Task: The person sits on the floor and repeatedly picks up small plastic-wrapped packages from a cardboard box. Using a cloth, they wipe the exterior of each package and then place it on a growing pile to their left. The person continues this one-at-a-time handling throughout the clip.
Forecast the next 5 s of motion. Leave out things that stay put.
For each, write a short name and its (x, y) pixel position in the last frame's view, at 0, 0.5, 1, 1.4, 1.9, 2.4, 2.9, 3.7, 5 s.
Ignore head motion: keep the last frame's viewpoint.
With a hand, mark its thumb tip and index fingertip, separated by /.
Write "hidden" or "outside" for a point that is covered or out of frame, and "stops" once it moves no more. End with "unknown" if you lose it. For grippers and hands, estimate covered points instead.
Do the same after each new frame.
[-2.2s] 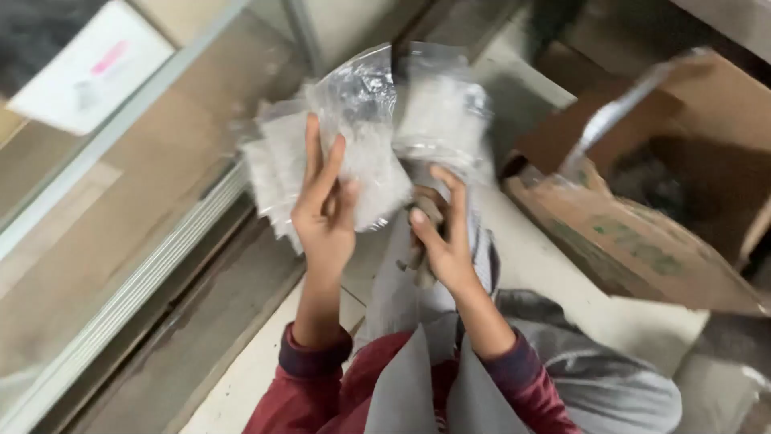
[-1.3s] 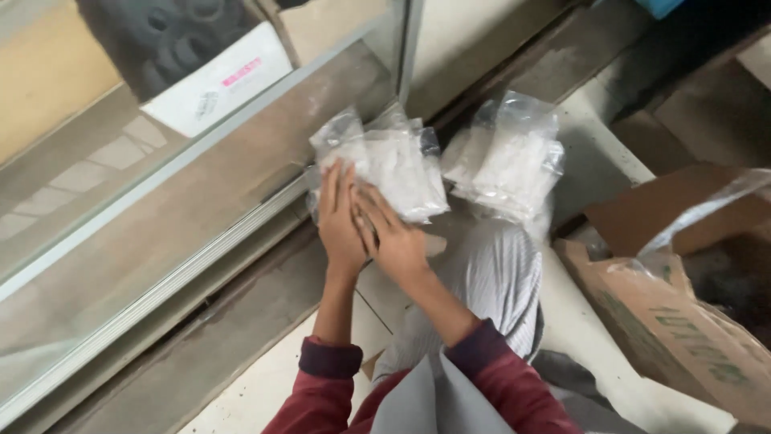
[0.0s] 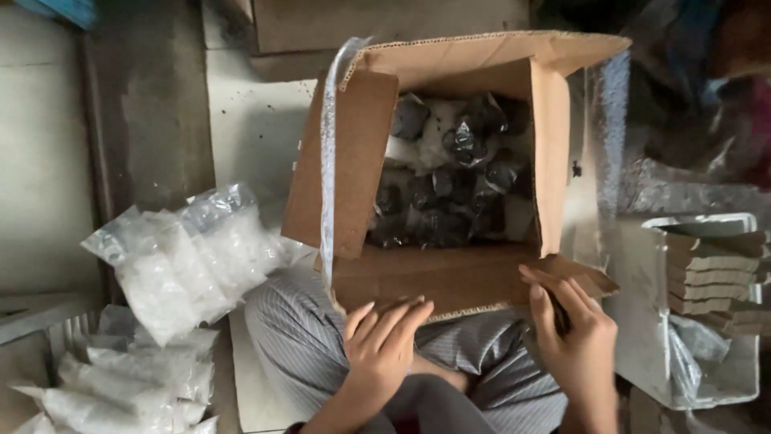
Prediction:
olive-grey cloth: (558, 313) (462, 219) (473, 216) (483, 213) (501, 208) outside outside outside outside
clear bag of white granules: hidden hidden hidden hidden (441, 211) outside (456, 426) (428, 373) outside
open cardboard box: (448, 181) (446, 170) (443, 159) (459, 162) (467, 211) outside stops
left hand: (420, 311)/(432, 306) (419, 317)/(434, 300) (415, 303)/(438, 294) (418, 305)/(439, 301) (433, 346)/(433, 311) (443, 402)/(451, 362) (400, 387)/(456, 345) (359, 396)/(398, 341) outside/(394, 413)
right hand: (537, 288)/(525, 271) (430, 226)/(428, 220) (374, 170)/(373, 185) (366, 190)/(371, 194) (466, 222)/(483, 186) outside/(482, 428) outside outside outside

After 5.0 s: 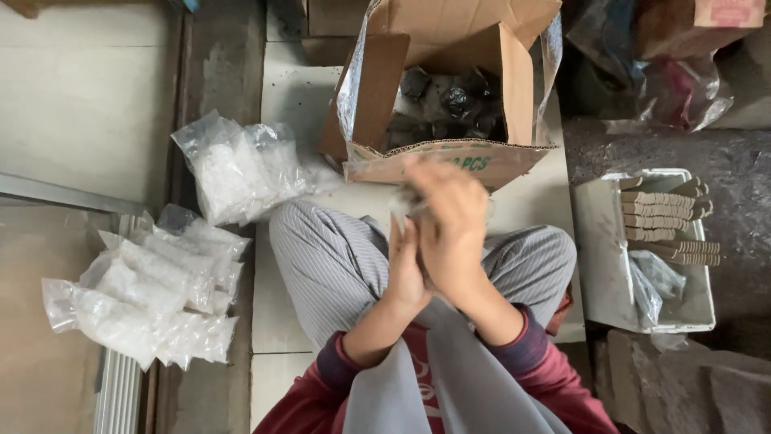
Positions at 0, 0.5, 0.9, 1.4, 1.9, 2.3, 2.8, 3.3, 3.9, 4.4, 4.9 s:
olive-grey cloth: (412, 200) (457, 222) (475, 208) (448, 251) (460, 251) (463, 265) (467, 261) (465, 263) (467, 257) (458, 250) (468, 247)
clear bag of white granules: (400, 217) (400, 205) (410, 204) (377, 199) (409, 218) (441, 249) (437, 262) (433, 264) (424, 260) (429, 255) (425, 262)
left hand: (409, 211)/(405, 180) (357, 192)/(373, 158) (351, 178)/(396, 156) (337, 199)/(320, 162) (349, 198)/(362, 181) (437, 247)/(438, 254) (446, 244)/(440, 266) (439, 244)/(430, 265) (430, 241)/(421, 260) (432, 263)/(410, 268) (432, 249)/(418, 265)
right hand: (414, 194)/(405, 165) (453, 220)/(449, 217) (488, 184)/(467, 193) (446, 222)/(439, 217) (460, 229)/(455, 224) (443, 255)/(448, 270) (437, 256)/(443, 272) (436, 261)/(447, 277) (439, 248)/(439, 247) (433, 251)/(434, 252) (443, 246)/(445, 248)

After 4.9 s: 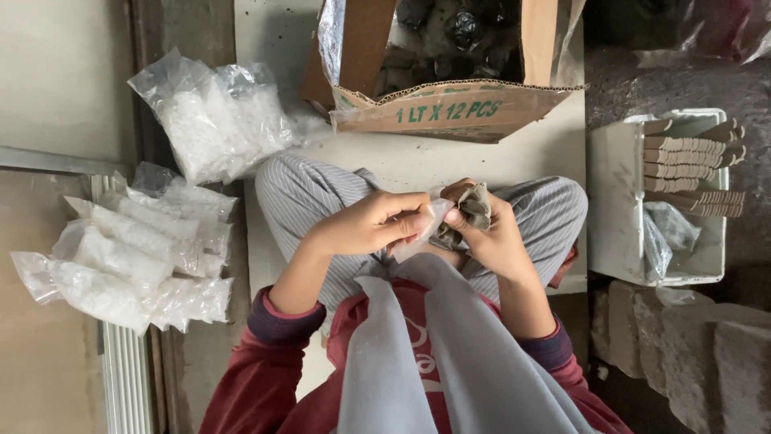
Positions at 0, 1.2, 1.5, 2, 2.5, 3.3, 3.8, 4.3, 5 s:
olive-grey cloth: (470, 212) (464, 204) (467, 204) (527, 184) (436, 222) (472, 211) (485, 216) (480, 228) (492, 251)
clear bag of white granules: (422, 231) (425, 206) (428, 206) (415, 202) (412, 236) (424, 242) (419, 251) (411, 258) (412, 275)
left hand: (429, 219)/(413, 236) (415, 201)/(402, 214) (427, 200)/(410, 223) (403, 195)/(393, 228) (411, 207)/(399, 238) (426, 214)/(446, 211) (421, 214)/(419, 228) (412, 217)/(409, 242) (421, 235)/(422, 239)
right hand: (442, 212)/(444, 213) (434, 203)/(440, 196) (439, 202)/(444, 199) (493, 188)/(514, 156) (434, 245)/(417, 224) (454, 222)/(444, 174) (458, 217)/(436, 181) (445, 232)/(431, 183) (464, 264)/(446, 205)

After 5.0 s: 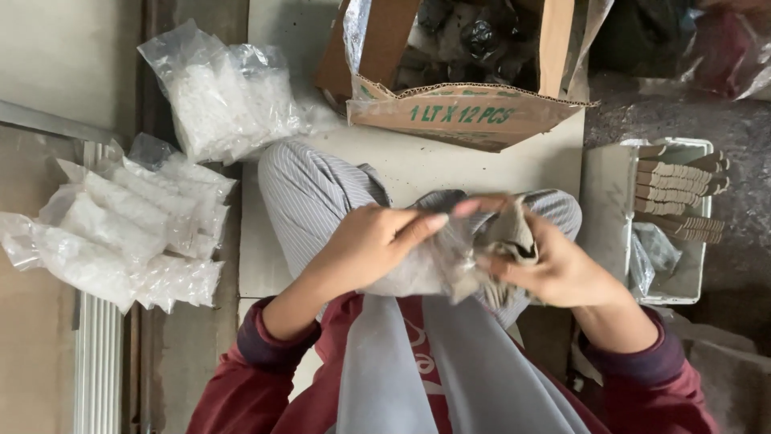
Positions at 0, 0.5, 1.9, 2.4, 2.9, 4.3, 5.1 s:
olive-grey cloth: (506, 247) (487, 242) (497, 228) (496, 229) (491, 228) (505, 230) (495, 256)
clear bag of white granules: (424, 265) (405, 253) (421, 240) (444, 242) (444, 236) (453, 250) (425, 281)
left hand: (440, 226)/(435, 231) (423, 199)/(419, 215) (447, 258)/(433, 225) (458, 259)/(424, 249) (455, 248)/(435, 239) (461, 263)/(435, 246) (444, 251)/(430, 248)
right hand: (477, 259)/(464, 199) (456, 274)/(466, 199) (472, 233)/(474, 200) (471, 241)/(455, 175) (453, 225)/(451, 188) (470, 240)/(479, 250) (494, 259)/(473, 224)

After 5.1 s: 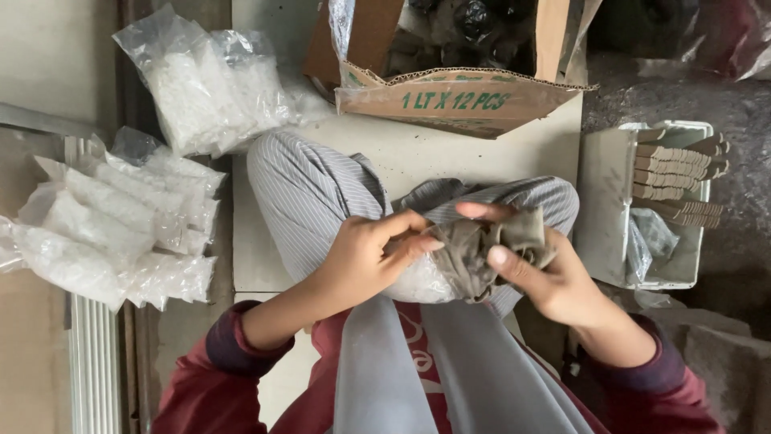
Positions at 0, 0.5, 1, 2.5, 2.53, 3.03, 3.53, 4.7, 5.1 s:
olive-grey cloth: (492, 250) (496, 265) (500, 256) (478, 271) (475, 268) (495, 269) (548, 177) (534, 128) (455, 187)
clear bag of white granules: (419, 277) (426, 295) (430, 265) (413, 280) (412, 278) (425, 275) (431, 162) (461, 132) (435, 151)
left hand: (438, 246)/(425, 243) (454, 245)/(436, 260) (448, 214)/(417, 250) (448, 229)/(433, 229) (448, 227)/(432, 227) (459, 237)/(443, 240) (401, 139)/(406, 135) (419, 129)/(442, 93) (402, 130)/(429, 107)
right hand: (490, 254)/(468, 217) (480, 287)/(485, 198) (454, 291)/(467, 201) (450, 312)/(433, 264) (449, 307)/(432, 260) (469, 303)/(454, 280) (539, 178)/(597, 99) (437, 154)/(525, 93) (430, 184)/(436, 173)

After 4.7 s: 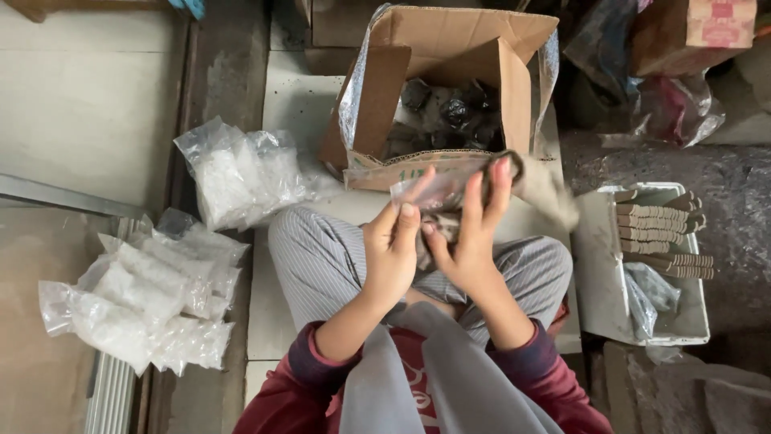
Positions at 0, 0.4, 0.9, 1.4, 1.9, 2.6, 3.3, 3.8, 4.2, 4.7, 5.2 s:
olive-grey cloth: (500, 193) (444, 244) (514, 200) (456, 205) (451, 225) (425, 271) (426, 249) (421, 237) (442, 232) (452, 211) (469, 233)
clear bag of white granules: (436, 197) (418, 212) (421, 227) (419, 249) (424, 257) (396, 229) (399, 197) (392, 223) (402, 225) (403, 230) (393, 211)
left hand: (403, 195)/(420, 170) (390, 197)/(412, 180) (419, 203)/(422, 201) (420, 227)/(406, 202) (430, 236)/(410, 209) (365, 181)/(384, 186) (343, 210)/(377, 145) (361, 207)/(419, 199) (359, 212)/(436, 196) (346, 211)/(429, 184) (312, 198)/(386, 146)
right hand: (426, 218)/(486, 167) (423, 243)/(427, 234) (552, 201)/(510, 140) (438, 215)/(436, 183) (423, 237)/(420, 206) (464, 230)/(477, 232) (425, 269)/(420, 251) (391, 278)/(404, 236) (438, 245)/(434, 228) (447, 227)/(445, 208) (447, 226)/(453, 196)

